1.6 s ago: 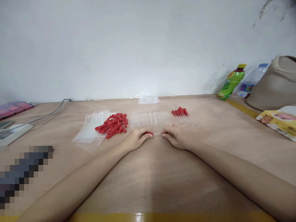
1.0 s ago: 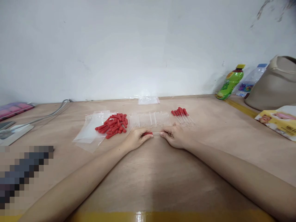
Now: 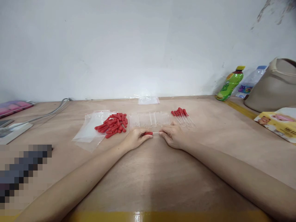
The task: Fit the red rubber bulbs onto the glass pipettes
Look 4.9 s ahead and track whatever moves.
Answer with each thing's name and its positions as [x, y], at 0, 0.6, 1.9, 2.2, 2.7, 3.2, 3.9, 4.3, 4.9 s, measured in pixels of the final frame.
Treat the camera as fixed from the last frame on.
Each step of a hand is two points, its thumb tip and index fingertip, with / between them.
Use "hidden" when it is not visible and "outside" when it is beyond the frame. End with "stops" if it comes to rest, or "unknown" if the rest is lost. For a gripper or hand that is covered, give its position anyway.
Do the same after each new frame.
clear glass pipette: [158, 133] [161, 128] hidden hidden hidden hidden hidden hidden hidden
clear glass pipette: hidden hidden hidden hidden [164, 125] [161, 128] [159, 130] stops
left hand: [152, 136]/[153, 135] [150, 132]/[151, 126] [148, 130]/[148, 124] [130, 117]/[126, 116] [120, 117]/[118, 118] [149, 135]/[150, 133] [151, 132]/[154, 131] stops
right hand: [161, 132]/[160, 135] [164, 127]/[164, 129] [171, 120]/[172, 123] [170, 117]/[171, 121] [166, 126]/[169, 128] [164, 131]/[161, 129] [162, 132]/[159, 131] [163, 132]/[159, 131] [162, 133]/[157, 133]

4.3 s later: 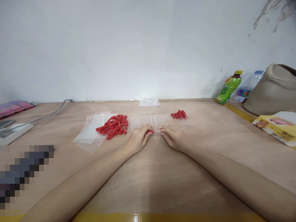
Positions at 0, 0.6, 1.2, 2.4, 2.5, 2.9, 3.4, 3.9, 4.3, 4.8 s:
left hand: [151, 133]/[153, 129] [151, 133]/[154, 132] [152, 135]/[155, 132] [152, 137]/[155, 131] [152, 138]/[155, 131] [153, 139]/[156, 135] [150, 138]/[155, 130] [152, 137]/[156, 133] [153, 139]/[156, 135] [152, 137]/[154, 132]
right hand: [163, 134]/[160, 133] [163, 135]/[158, 135] [166, 135]/[159, 135] [162, 135]/[162, 134] [163, 135]/[162, 135] [162, 138]/[162, 139] [162, 135]/[159, 131] [162, 137]/[157, 135] stops

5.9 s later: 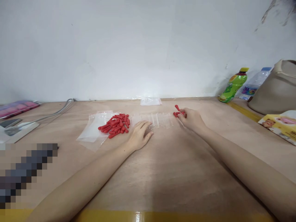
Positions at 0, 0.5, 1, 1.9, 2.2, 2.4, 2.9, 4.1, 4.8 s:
left hand: [152, 132]/[152, 123] [152, 132]/[153, 126] [149, 130]/[147, 127] [127, 118]/[124, 122] [151, 133]/[148, 133] [151, 135]/[150, 132] [152, 133]/[155, 132] [153, 135]/[155, 138] [153, 133]/[156, 131]
right hand: [178, 115]/[179, 115] [178, 114]/[181, 114] [173, 119]/[175, 120] [165, 136]/[163, 136] [167, 135]/[164, 134] [168, 134]/[163, 134] [168, 133]/[166, 133] [167, 134]/[166, 136] [165, 134]/[164, 135]

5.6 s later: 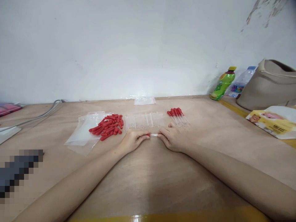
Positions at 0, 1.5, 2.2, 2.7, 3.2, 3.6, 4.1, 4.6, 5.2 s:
red rubber bulb: [148, 134] [144, 133] [174, 108] hidden hidden hidden hidden hidden hidden
clear glass pipette: [156, 135] [155, 133] [179, 115] hidden hidden hidden hidden hidden hidden
red rubber bulb: hidden hidden hidden hidden hidden hidden hidden [133, 118] [144, 131]
clear glass pipette: hidden hidden hidden hidden [163, 116] [160, 126] [159, 130] [158, 131] [154, 133]
left hand: [149, 137]/[152, 134] [148, 135]/[149, 134] [146, 134]/[147, 132] [146, 134]/[147, 134] [145, 131]/[144, 131] [132, 123]/[130, 123] [120, 116]/[115, 118] [133, 120]/[133, 120] [145, 133]/[147, 132]
right hand: [159, 135]/[160, 137] [157, 133]/[160, 137] [178, 114]/[181, 120] [168, 117]/[171, 122] [165, 119]/[166, 121] [163, 129]/[162, 127] [163, 132]/[160, 131] [162, 133]/[159, 132] [157, 134]/[156, 134]

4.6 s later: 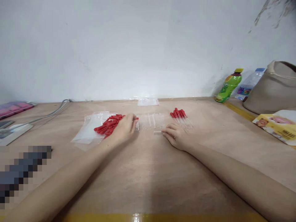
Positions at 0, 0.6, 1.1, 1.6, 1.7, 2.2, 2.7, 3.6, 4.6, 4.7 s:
red rubber bulb: [136, 118] [146, 132] [146, 132] [149, 137] [147, 136] [146, 135] [147, 136] [177, 105] hidden hidden
clear glass pipette: [161, 132] [157, 134] [155, 134] [157, 138] [157, 136] [157, 134] [157, 136] [184, 112] hidden hidden
left hand: [136, 121]/[136, 120] [147, 133]/[150, 133] [148, 133]/[149, 133] [151, 140]/[152, 139] [151, 139]/[151, 136] [149, 137]/[150, 134] [150, 139]/[152, 137] [149, 136]/[150, 130] [149, 136]/[150, 136] [149, 136]/[150, 136]
right hand: [165, 134]/[161, 133] [160, 135]/[158, 135] [158, 136]/[156, 137] [160, 137]/[159, 139] [160, 136]/[159, 138] [162, 135]/[160, 137] [159, 135]/[159, 138] [180, 114]/[182, 118] [163, 120]/[165, 121] [163, 120]/[164, 120]

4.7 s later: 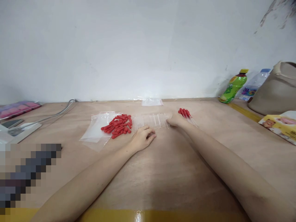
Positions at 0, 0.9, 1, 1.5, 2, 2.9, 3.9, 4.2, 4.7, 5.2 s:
red rubber bulb: hidden hidden hidden hidden [147, 130] [150, 131] [153, 132] [153, 133] [153, 137] [153, 137]
clear glass pipette: hidden [163, 130] [163, 132] [163, 131] [164, 130] [160, 133] [162, 132] [162, 134] [161, 137] [160, 137]
left hand: [155, 135]/[156, 135] [133, 118]/[130, 119] [132, 119]/[130, 120] [132, 118]/[130, 118] [151, 132]/[147, 130] [152, 133]/[153, 133] [152, 135]/[156, 131] [153, 137]/[156, 133] [155, 140]/[158, 137] [155, 140]/[158, 137]
right hand: [168, 120]/[169, 119] [167, 135]/[163, 132] [167, 135]/[163, 132] [167, 135]/[162, 132] [167, 133]/[165, 132] [163, 136]/[160, 136] [166, 133]/[161, 132] [166, 135]/[161, 134] [164, 138]/[161, 139] [161, 138]/[159, 140]

